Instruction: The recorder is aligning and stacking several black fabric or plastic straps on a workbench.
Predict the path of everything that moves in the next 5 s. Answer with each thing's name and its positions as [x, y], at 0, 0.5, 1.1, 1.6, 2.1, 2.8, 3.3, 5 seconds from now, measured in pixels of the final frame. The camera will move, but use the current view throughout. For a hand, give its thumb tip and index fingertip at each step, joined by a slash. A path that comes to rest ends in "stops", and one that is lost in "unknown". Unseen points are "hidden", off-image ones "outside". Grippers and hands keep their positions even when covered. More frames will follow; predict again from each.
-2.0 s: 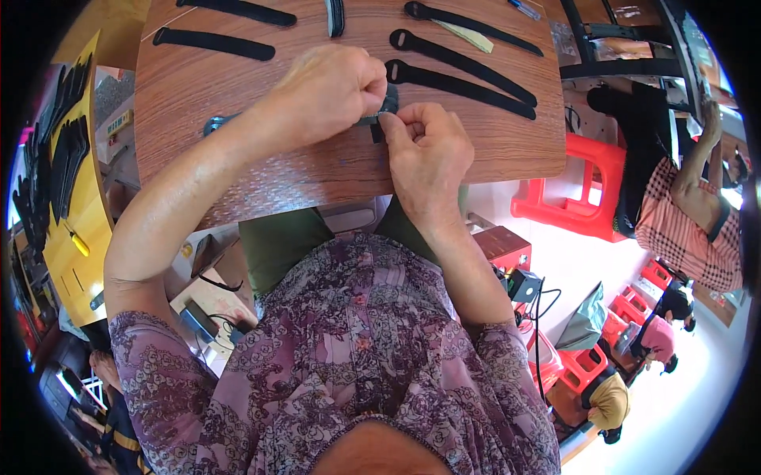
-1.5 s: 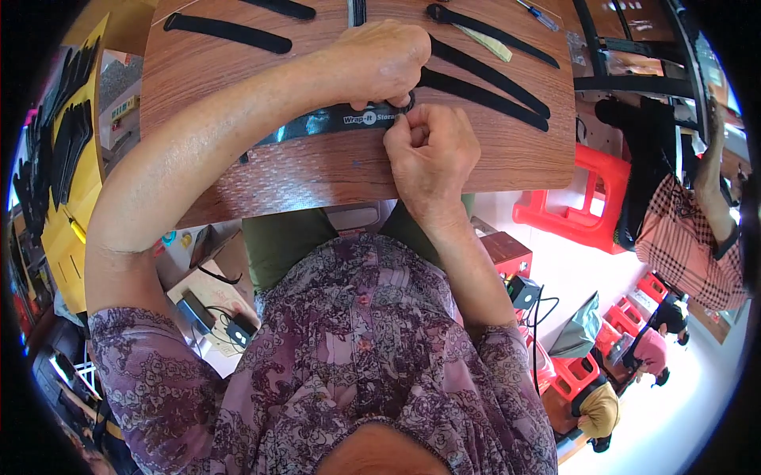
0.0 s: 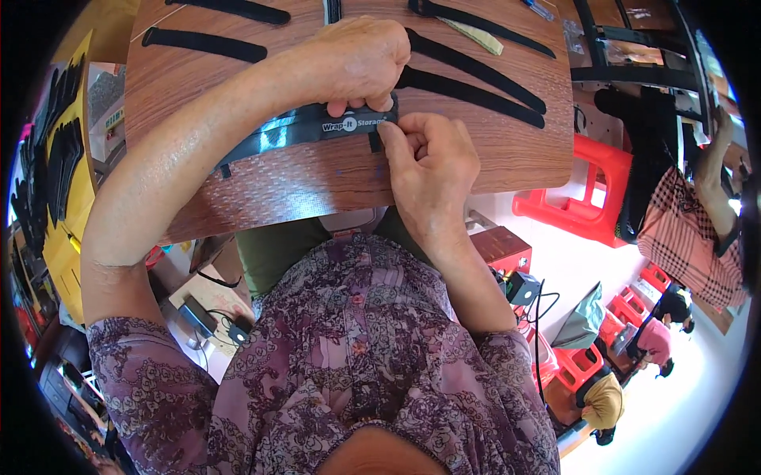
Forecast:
black hook-and-loop strap with glossy logo side: [302, 129] [305, 130] [302, 129] [306, 133] [307, 131] [306, 131] [308, 130] [231, 156]
left hand: [377, 98]/[372, 91] [377, 99]/[377, 90] [378, 97]/[373, 90] [380, 99]/[375, 92] [380, 101]/[374, 91] [381, 99]/[377, 90] [379, 100]/[377, 92] [273, 116]/[267, 85]
right hand: [389, 130]/[406, 127] [389, 117]/[395, 122] [394, 128]/[408, 123] [391, 129]/[404, 121] [397, 118]/[406, 116] [394, 135]/[409, 128] [386, 122]/[403, 127] [268, 430]/[271, 429]

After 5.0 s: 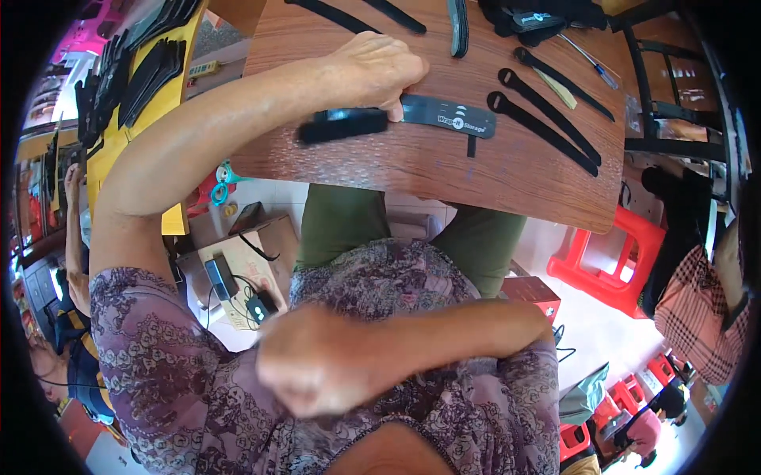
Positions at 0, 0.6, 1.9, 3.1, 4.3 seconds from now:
black hook-and-loop strap with glossy logo side: [342, 125] [401, 117] [406, 121] [418, 200] outside
left hand: [391, 106]/[396, 78] [390, 103]/[393, 76] [390, 111]/[396, 77] [473, 179]/[451, 208] outside
right hand: [285, 385]/[295, 381] [441, 149]/[464, 112] [470, 158]/[484, 155] [477, 230]/[492, 216] [474, 17]/outside

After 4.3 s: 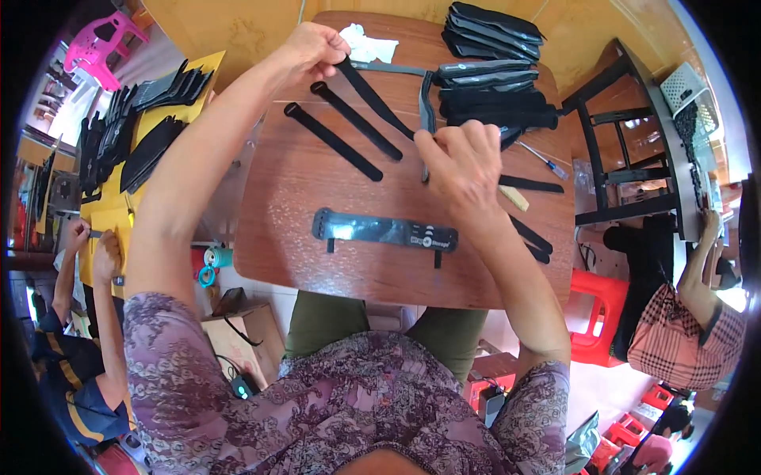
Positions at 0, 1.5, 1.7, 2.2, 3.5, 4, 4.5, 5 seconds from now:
black hook-and-loop strap with glossy logo side: [377, 103] [397, 127] stops
left hand: [345, 54]/[348, 53] [303, 223]/[306, 197] [308, 227]/[312, 201] [305, 215]/[309, 191] [442, 228]/[440, 218] [444, 229]/[437, 223] [446, 231]/[435, 221] [367, 209]/[372, 197]
right hand: [436, 150]/[426, 136] [455, 260]/[459, 250] [451, 259]/[456, 248] [451, 257]/[456, 247] [445, 247]/[456, 251] stops

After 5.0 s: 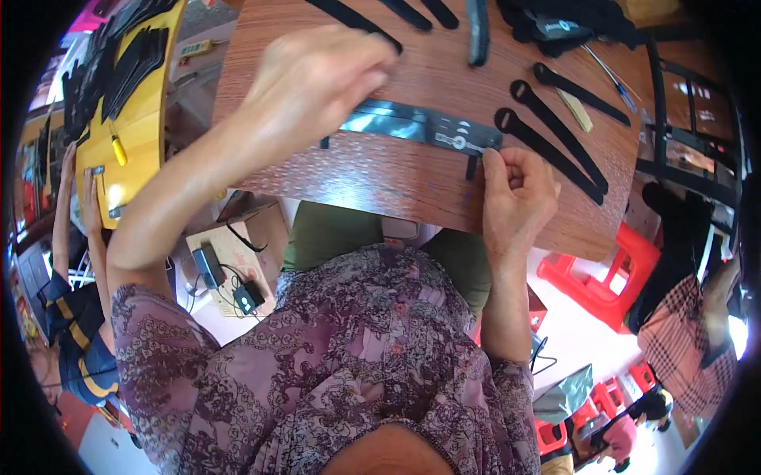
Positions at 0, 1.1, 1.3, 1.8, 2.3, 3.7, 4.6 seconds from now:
black hook-and-loop strap with glossy logo side: [435, 6] [435, 6] [435, 6] [435, 6] outside outside [400, 183]
left hand: [380, 89]/[389, 73] [292, 139]/[303, 114] [289, 126]/[299, 108] outside outside outside [304, 180]/[301, 173]
right hand: [491, 157]/[501, 162] [499, 156]/[508, 161] [501, 159]/[509, 165] [533, 175]/[538, 178] [522, 158]/[529, 160] [464, 56]/[521, 9] [493, 229]/[485, 222]

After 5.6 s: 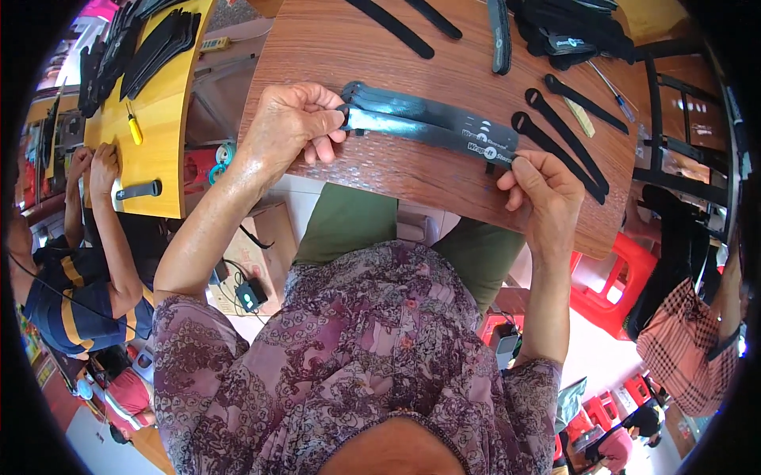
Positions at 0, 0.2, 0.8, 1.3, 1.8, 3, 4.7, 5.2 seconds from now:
left hand: [344, 113]/[344, 114] [342, 112]/[341, 113] [339, 112]/[339, 117] [329, 108]/[328, 115] [331, 109]/[330, 116] [337, 110]/[337, 117] stops

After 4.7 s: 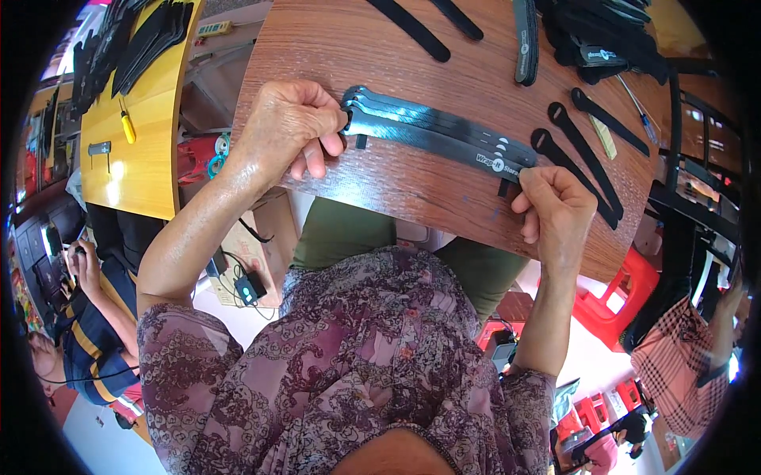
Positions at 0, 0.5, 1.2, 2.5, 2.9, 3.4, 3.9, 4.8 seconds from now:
left hand: [342, 115]/[338, 121] [337, 116]/[341, 123] [338, 117]/[340, 125] [345, 115]/[338, 123] [343, 117]/[341, 128] [334, 111]/[327, 123] [336, 112]/[326, 111] [337, 110]/[325, 108]

